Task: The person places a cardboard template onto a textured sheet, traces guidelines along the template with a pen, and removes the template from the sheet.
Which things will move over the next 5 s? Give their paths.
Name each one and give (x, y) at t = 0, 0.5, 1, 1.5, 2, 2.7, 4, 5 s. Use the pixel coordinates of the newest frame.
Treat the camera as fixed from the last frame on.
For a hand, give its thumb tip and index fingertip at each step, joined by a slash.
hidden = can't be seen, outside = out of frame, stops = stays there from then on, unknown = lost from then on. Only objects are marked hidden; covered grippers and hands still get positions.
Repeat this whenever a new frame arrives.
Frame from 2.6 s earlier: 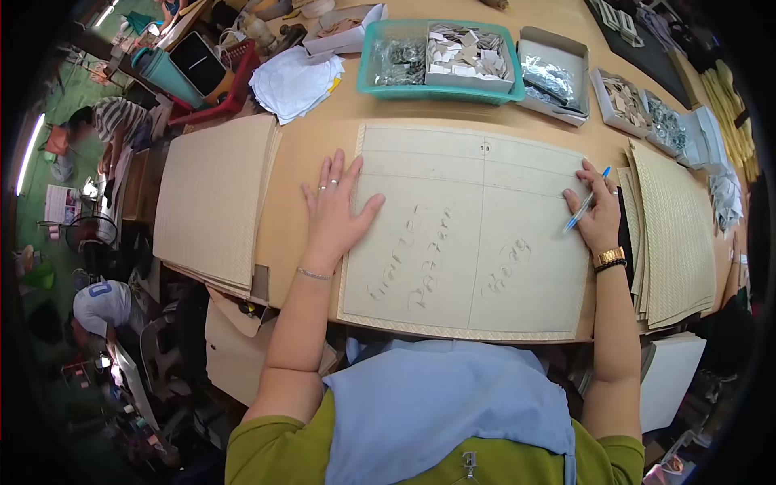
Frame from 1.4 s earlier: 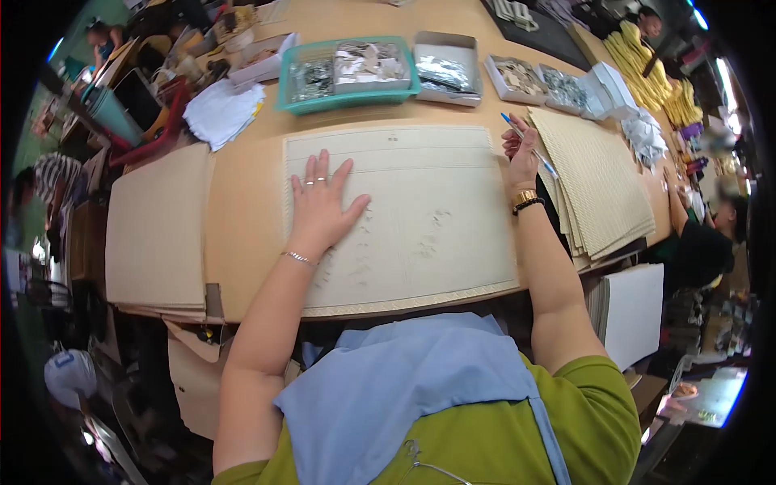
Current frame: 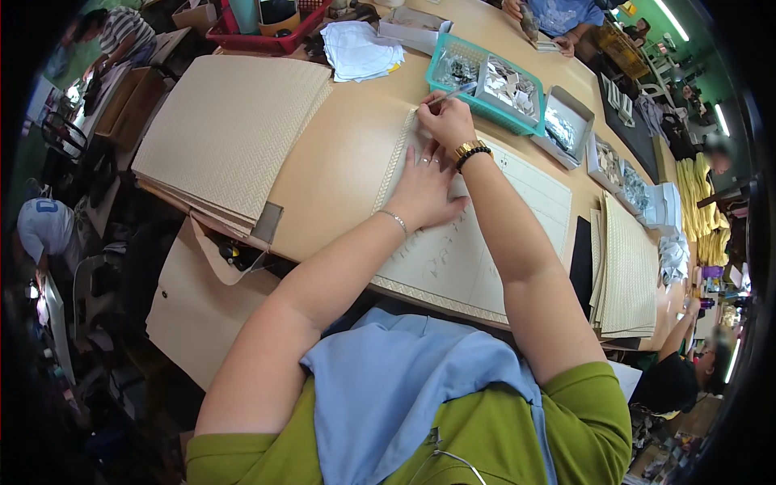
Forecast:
blue ballpoint pen: (446, 97) (575, 185) (601, 222) (545, 156) (534, 149) (535, 149) (538, 153) (578, 236)
left hand: (463, 199)/(452, 153) (464, 201)/(461, 160) (503, 211)/(509, 169) (484, 220)/(484, 167) stops
right hand: (420, 109)/(425, 108) (550, 173)/(549, 174) (584, 207)/(584, 205) (525, 159)/(523, 159) (512, 158)/(513, 156) (511, 156)/(511, 159) (514, 160)/(517, 160) (577, 213)/(573, 201)

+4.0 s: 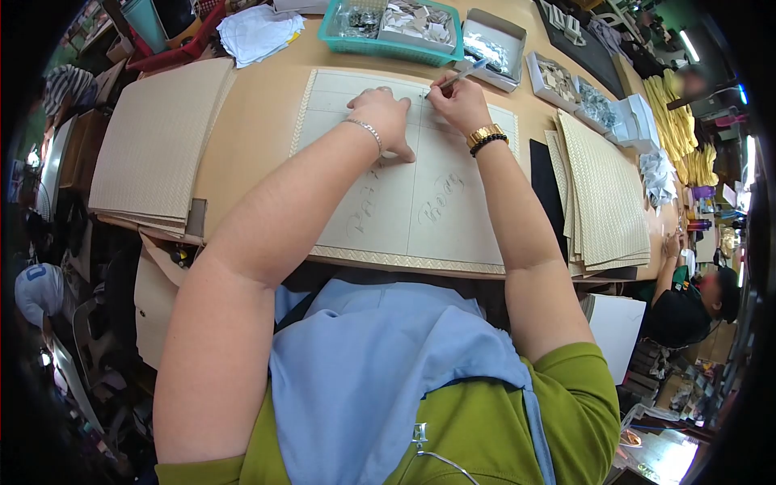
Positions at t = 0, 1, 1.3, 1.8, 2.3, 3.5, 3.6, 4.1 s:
blue ballpoint pen: (457, 78) (520, 155) (532, 335) (499, 314) (465, 264) (469, 249) (475, 265) (457, 275)
left hand: (409, 161)/(398, 106) (407, 160)/(394, 107) (381, 130)/(370, 90) (353, 152)/(344, 103) stops
right hand: (430, 90)/(436, 91) (510, 128)/(503, 116) (528, 313)/(523, 315) (487, 298)/(486, 295) (440, 256)/(434, 241) (436, 246)/(435, 247) (440, 257)/(440, 258) (426, 267)/(429, 264)

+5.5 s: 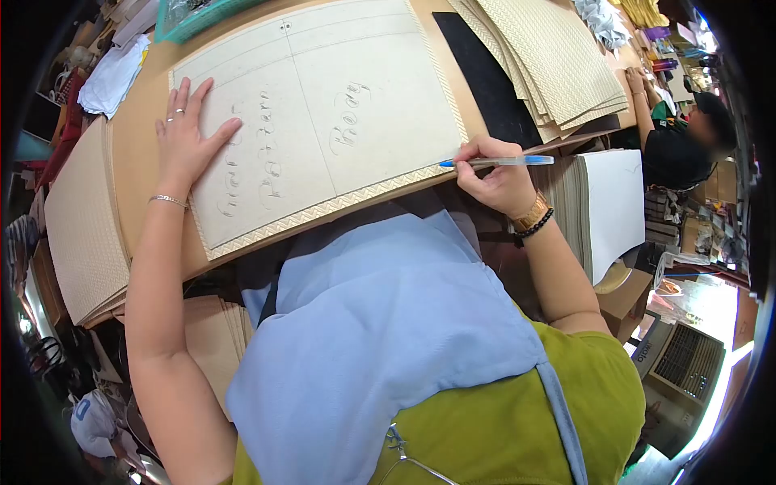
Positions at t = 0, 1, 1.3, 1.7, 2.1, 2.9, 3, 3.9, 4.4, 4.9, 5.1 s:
cardboard template with handwriting: (315, 119) (315, 119) (315, 119) (315, 119) (305, 110) (264, 84) (225, 53) (45, 247) (76, 322) (90, 280) (87, 268)
cream woven textured sheet: (339, 204) (339, 204) (339, 204) (339, 204) (339, 204) (339, 204) (339, 204) (339, 204) (339, 204) (316, 115) (316, 114)
blue ballpoint pen: (497, 161) (519, 135) (470, 130) (462, 133) (459, 133) (479, 129) (477, 131) (468, 132) (464, 125) (483, 132) (476, 126)
right hand: (460, 163)/(461, 161) (483, 132)/(478, 131) (444, 127)/(451, 102) (437, 129)/(442, 107) (438, 134)/(437, 111) (455, 120)/(456, 101) (455, 119)/(457, 101) (447, 121)/(451, 104) (435, 126)/(451, 98) (462, 121)/(468, 110) (460, 116)/(463, 106)

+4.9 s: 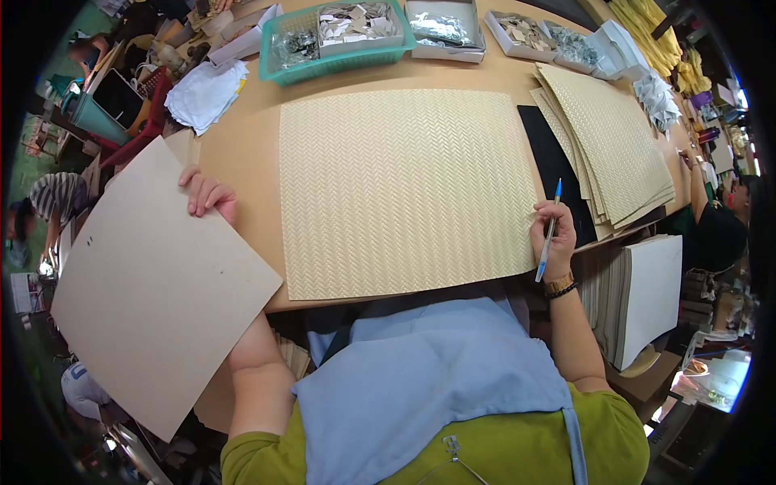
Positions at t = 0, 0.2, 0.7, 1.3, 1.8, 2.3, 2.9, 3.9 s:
cardboard template with handwriting: (158, 285) (158, 276) (156, 240) (164, 228) (167, 225) (165, 227) (169, 221) (171, 222)
cream woven textured sheet: (406, 192) (405, 182) (400, 173) (401, 183) (401, 189) (397, 172) (389, 170) (385, 174)
blue ballpoint pen: (549, 230) (545, 225) (540, 223) (539, 224) (539, 224) (530, 145) (458, 99) (464, 103)
left hand: (182, 184)/(182, 184) (187, 179)/(187, 179) (210, 164)/(208, 163) stops
right hand: (533, 217)/(540, 210) (532, 213)/(537, 205) (530, 210)/(530, 206) (529, 212)/(527, 210) (528, 214)/(527, 210) (519, 132)/(510, 121) (435, 101)/(437, 85) (439, 103)/(444, 93)

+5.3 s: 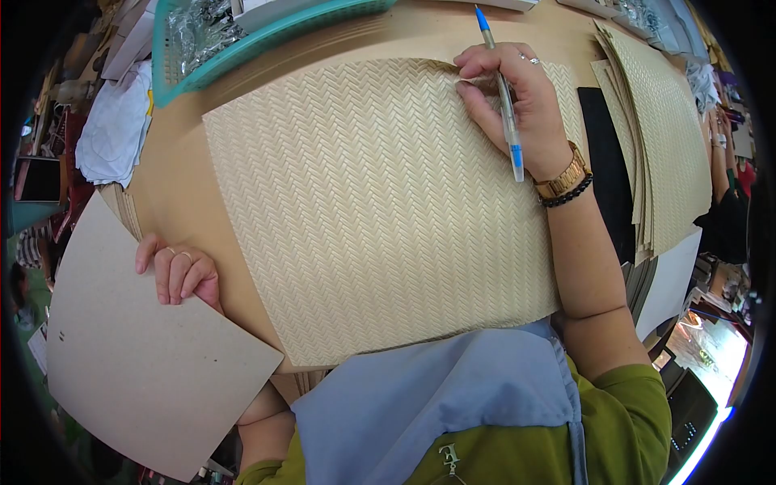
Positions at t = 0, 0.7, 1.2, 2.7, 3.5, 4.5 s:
cardboard template with handwriting: (143, 346) (137, 359) (135, 379) (194, 438) (191, 438) (201, 435)
cream woven textured sheet: (390, 209) (397, 218) (404, 219) (379, 314) (469, 106) (426, 244)
blue ballpoint pen: (502, 93) (495, 96) (492, 93) (593, 332) (623, 191) (554, 323)
left hand: (148, 258)/(141, 267) (143, 263)/(139, 266) (145, 261)/(144, 256) (181, 338)/(180, 341) stops
right hand: (467, 88)/(468, 72) (460, 89)/(460, 70) (458, 89)/(461, 68) (539, 338)/(570, 310) (617, 139)/(624, 149) (530, 324)/(548, 320)

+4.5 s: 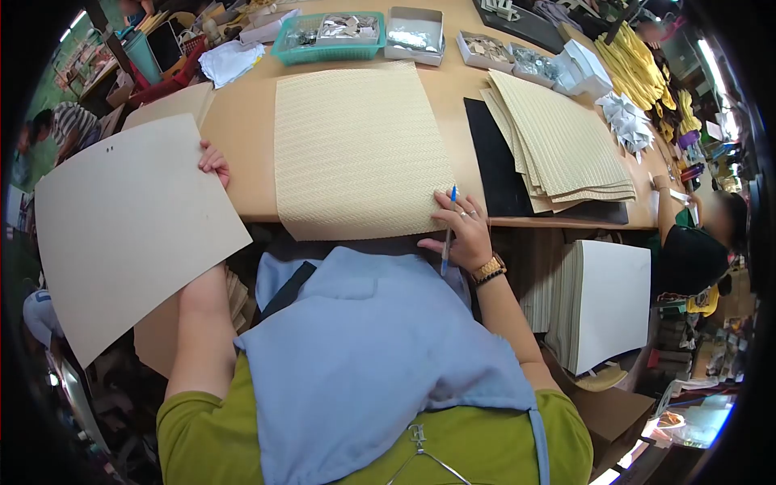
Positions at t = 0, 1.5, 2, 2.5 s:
cream woven textured sheet: (358, 155) (364, 182) stops
blue ballpoint pen: (449, 230) (497, 234) (517, 145) (522, 144)
right hand: (429, 234)/(438, 214) (483, 216)/(468, 198) (496, 149)/(496, 149) (502, 153)/(503, 155)

